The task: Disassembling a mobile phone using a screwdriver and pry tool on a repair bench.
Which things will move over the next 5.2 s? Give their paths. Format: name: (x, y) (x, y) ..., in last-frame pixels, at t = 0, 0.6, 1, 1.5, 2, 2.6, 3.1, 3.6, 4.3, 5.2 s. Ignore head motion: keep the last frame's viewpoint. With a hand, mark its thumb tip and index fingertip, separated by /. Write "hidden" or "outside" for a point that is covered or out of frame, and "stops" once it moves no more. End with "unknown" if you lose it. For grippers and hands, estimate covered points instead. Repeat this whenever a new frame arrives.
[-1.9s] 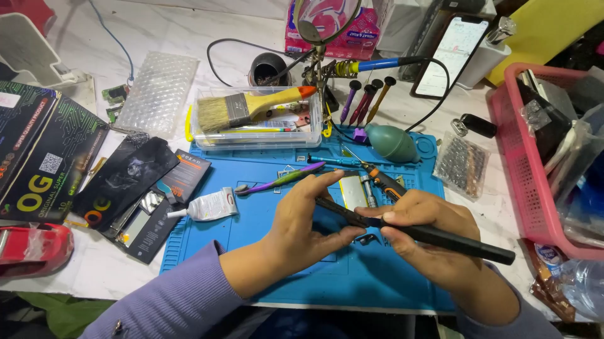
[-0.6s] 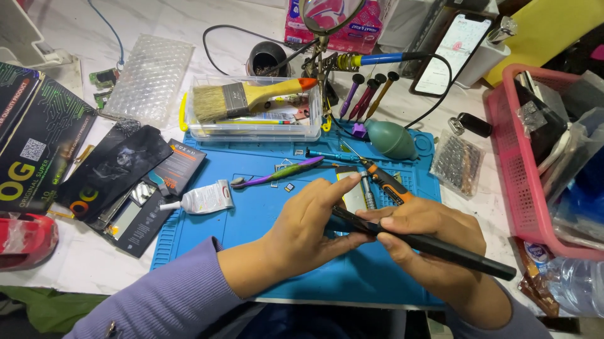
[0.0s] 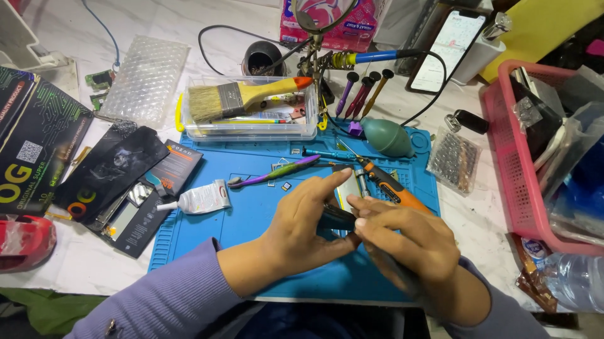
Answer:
black mobile phone being disassembled: (338, 218) (342, 222) (342, 222) (350, 227) (355, 186) (355, 201) (356, 202) (352, 203) (358, 208) (353, 205)
black-handled pry tool: (391, 262) (437, 242) (435, 248) (428, 280) (390, 245) (429, 182) (441, 194) (433, 204) (439, 253) (430, 196)
left hand: (362, 227)/(346, 174) (366, 228)/(351, 179) (367, 231)/(351, 179) (368, 239)/(362, 201) (373, 217)/(355, 175) (372, 219)/(347, 186) (371, 214)/(347, 189) (370, 221)/(349, 191) (375, 225)/(356, 200) (370, 222)/(348, 193)
right hand: (366, 234)/(361, 228) (373, 235)/(379, 224) (368, 235)/(377, 225) (379, 253)/(377, 240) (375, 208)/(367, 197) (377, 194)/(380, 182) (384, 195)/(396, 189) (375, 202)/(385, 196) (379, 220)/(387, 228) (375, 201)/(379, 192)

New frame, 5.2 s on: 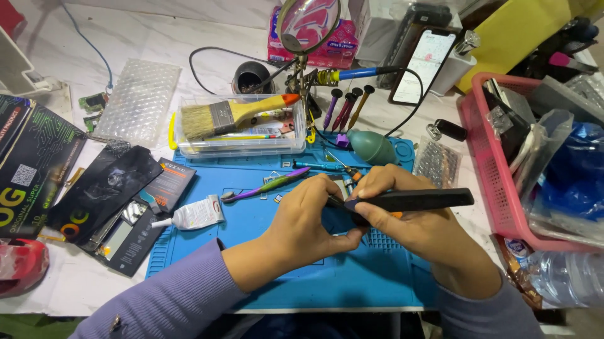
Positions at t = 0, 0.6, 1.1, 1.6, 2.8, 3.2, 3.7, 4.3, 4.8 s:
black mobile phone being disassembled: (341, 212) (333, 195) (336, 201) (335, 201) (334, 199) (331, 197) (334, 203) (321, 190) (320, 202)
black-handled pry tool: (410, 201) (424, 194) (414, 207) (413, 208) (406, 214) (399, 228) (408, 208) (402, 171) (400, 179)
left hand: (358, 227)/(335, 201) (349, 209)/(323, 181) (353, 217)/(332, 189) (352, 218)/(331, 189) (353, 215)/(331, 189) (349, 217)/(330, 189) (351, 221)/(328, 194) (328, 201)/(340, 175) (327, 251)/(337, 155)
right hand: (359, 207)/(363, 199) (374, 193)/(384, 184) (361, 204)/(369, 199) (360, 205)/(370, 195) (352, 204)/(361, 196) (346, 205)/(355, 204) (356, 207)/(357, 198) (370, 168)/(376, 159) (371, 167)/(376, 159)

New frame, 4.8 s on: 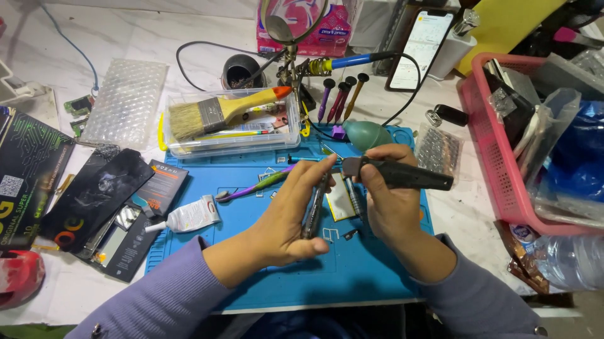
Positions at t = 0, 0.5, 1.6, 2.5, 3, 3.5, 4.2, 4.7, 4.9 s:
black mobile phone being disassembled: (315, 204) (318, 202) (322, 203) (321, 204) (323, 205) (326, 206) (325, 209) (334, 212) (333, 212)
black-handled pry tool: (398, 174) (383, 195) (431, 111) stops
left hand: (324, 255)/(331, 153) (317, 252)/(328, 154) (325, 252)/(335, 155) (312, 253)/(336, 160) (316, 254)/(341, 161) (320, 257)/(344, 164) (321, 257)/(345, 164) (337, 262)/(353, 169) (338, 257)/(350, 169)
right hand: (368, 163)/(373, 155) (348, 192)/(349, 185) (416, 103)/(403, 77) (419, 106)/(413, 89) (415, 113)/(405, 89) (417, 113)/(397, 89) (426, 109)/(417, 90) stops

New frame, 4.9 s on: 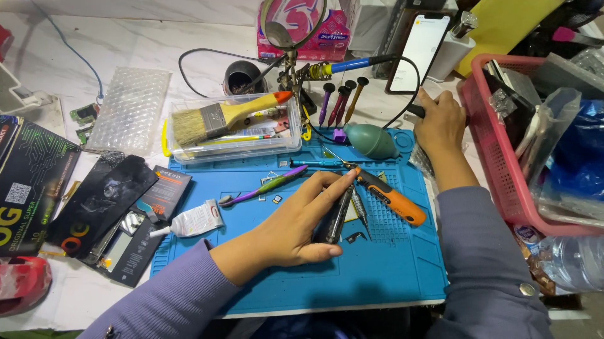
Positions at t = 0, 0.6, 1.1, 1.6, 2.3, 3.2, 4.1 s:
black mobile phone being disassembled: (337, 214) (338, 217) (325, 216) (323, 211) (324, 194) (335, 217) (329, 207)
black-handled pry tool: (434, 117) (472, 129) (410, 212) (403, 228) (371, 247) (397, 181) (390, 235)
left hand: (343, 258)/(354, 171) (318, 242)/(359, 194) (309, 230)/(351, 199) (313, 223)/(355, 194) (309, 209)/(344, 174) (322, 231)/(354, 195) (301, 219)/(348, 194)
right hand: (428, 113)/(419, 92) (507, 126)/(447, 112) (368, 219)/(358, 206) (354, 231)/(351, 227) (351, 217)/(343, 215) (362, 205)/(354, 201) (358, 229)/(359, 224)

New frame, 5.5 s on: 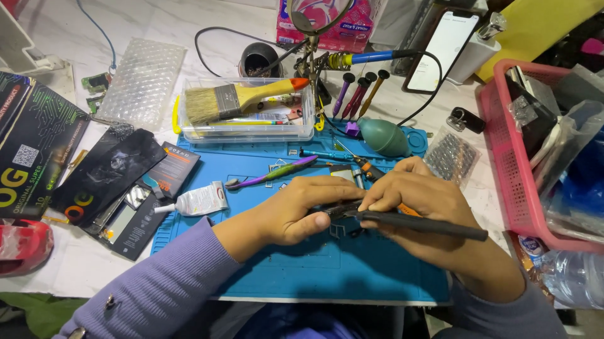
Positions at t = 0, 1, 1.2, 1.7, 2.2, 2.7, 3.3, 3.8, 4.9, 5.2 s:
black mobile phone being disassembled: (340, 209) (330, 196) (329, 195) (327, 194) (333, 185) (324, 177) (303, 171) (303, 170) (325, 190) (330, 193)
black-handled pry tool: (418, 224) (423, 203) (414, 208) (409, 211) (425, 189) (423, 167) (336, 220) stops
teal precision screwdriver: (327, 155) (327, 155) (327, 155) (327, 155) (327, 155) (327, 155) (327, 155) (327, 155) (419, 201) (414, 209)
left hand: (325, 219)/(363, 197) (306, 201)/(353, 187) (305, 200)/(354, 187) (304, 200)/(351, 185) (301, 187)/(354, 173) (296, 175)/(350, 164) (278, 145)/(332, 144) (275, 145)/(332, 145) (311, 188)/(357, 174) (311, 198)/(358, 181)
right hand: (360, 223)/(375, 225) (377, 217)/(387, 194) (366, 215)/(381, 199) (363, 217)/(378, 203) (378, 190)/(382, 180) (381, 167)/(378, 167) (357, 180)/(357, 168) (365, 171)/(372, 173) (378, 196)/(382, 183) (373, 214)/(381, 202)

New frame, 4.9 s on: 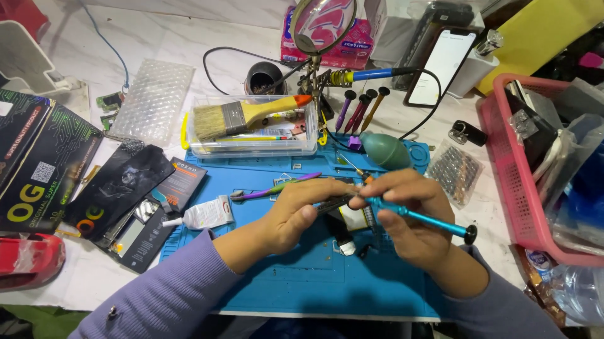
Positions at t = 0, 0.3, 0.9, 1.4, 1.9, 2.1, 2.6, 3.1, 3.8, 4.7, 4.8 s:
black mobile phone being disassembled: (327, 205) (332, 209) (340, 202) (330, 215) (348, 267) (347, 279) (324, 215) (338, 231) (328, 235) (329, 221) (331, 219)
teal precision screwdriver: (418, 218) (411, 226) (359, 278) (386, 269) (376, 157) (354, 169) (335, 162) (345, 167) stops
left hand: (313, 205)/(359, 189) (313, 215)/(360, 196) (317, 218)/(353, 190) (317, 222)/(353, 194) (344, 298)/(381, 252) (348, 317)/(383, 271) (294, 220)/(348, 202) (307, 244)/(362, 214) (306, 255)/(358, 213) (312, 231)/(350, 209) (312, 232)/(350, 207)
right hand: (379, 211)/(383, 199) (374, 229)/(381, 219) (340, 247)/(345, 236) (354, 248)/(363, 245) (378, 164)/(383, 171) (348, 173)/(358, 166) (344, 171)/(346, 166) (374, 139)/(375, 138) (403, 123)/(403, 110) (363, 130)/(365, 123) (364, 130)/(362, 122)

